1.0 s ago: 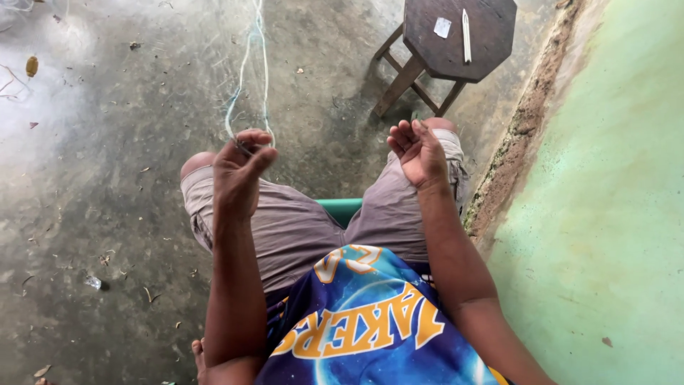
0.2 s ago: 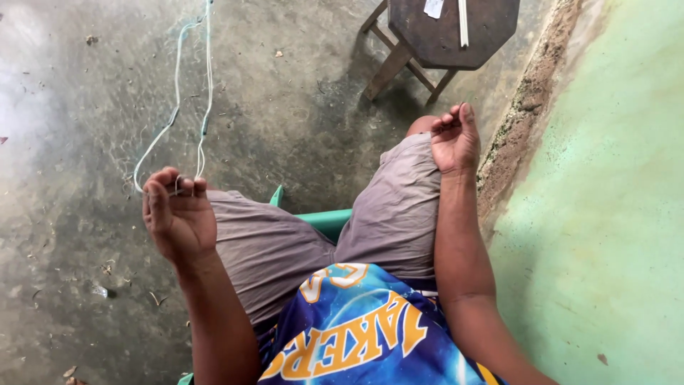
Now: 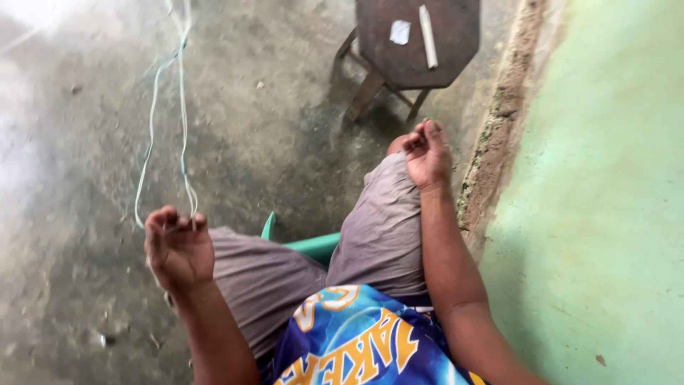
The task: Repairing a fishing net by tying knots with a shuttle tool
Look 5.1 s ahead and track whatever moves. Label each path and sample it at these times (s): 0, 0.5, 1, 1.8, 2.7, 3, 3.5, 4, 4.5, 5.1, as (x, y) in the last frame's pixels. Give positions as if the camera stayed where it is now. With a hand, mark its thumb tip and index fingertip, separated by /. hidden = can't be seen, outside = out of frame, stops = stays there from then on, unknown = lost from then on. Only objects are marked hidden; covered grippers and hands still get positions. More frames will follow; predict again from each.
fishing net with pale blue rope: (167, 139) (190, 120) (188, 119) (194, 126) (226, 130) (240, 133) (246, 143) (234, 149) (237, 152) (170, 186)
white netting shuttle: (427, 36) (427, 36) (424, 33) (482, 80) (347, 197) (346, 195) (339, 196) (335, 199) (330, 204) (287, 278)
small razor blade: hidden (420, 75) (396, 60) stops
left hand: (147, 227)/(156, 216) (168, 216)/(180, 209) (175, 228)/(186, 221) (192, 231)/(194, 225) (222, 222)/(223, 210) (226, 225)/(234, 221) (235, 241)/(227, 238) (247, 246)/(234, 240) (249, 245)/(243, 246) (204, 276)/(193, 275)
right hand: (429, 122)/(428, 122) (416, 80)/(418, 77) (433, 44)/(434, 40) (480, 87)/(468, 74) (355, 185)/(348, 188) (355, 183)/(348, 185) (348, 185)/(340, 187) (343, 189)/(335, 191) (339, 192)/(331, 195) (296, 278)/(283, 270)

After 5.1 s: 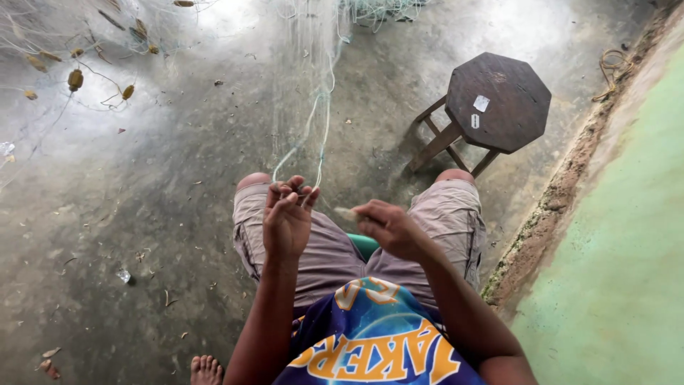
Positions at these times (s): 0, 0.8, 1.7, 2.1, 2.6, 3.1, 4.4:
fishing net with pale blue rope: (308, 118) (312, 127) (301, 128) (310, 126) (328, 129) (328, 128) (318, 129)
white netting shuttle: (358, 217) (338, 198) (397, 201) (338, 202) (336, 197) (339, 195) (337, 219)
left hand: (293, 196)/(285, 192) (301, 201)/(287, 198) (291, 196)/(289, 196) (302, 200)/(298, 202) (314, 203)/(308, 204) (317, 200)/(314, 200) (279, 190)/(308, 192)
right hand: (360, 225)/(352, 216) (342, 209)/(336, 194) (398, 213)/(393, 201) (339, 211)/(341, 200) (337, 202)/(341, 198) (339, 196)/(343, 193) (330, 210)/(320, 207)

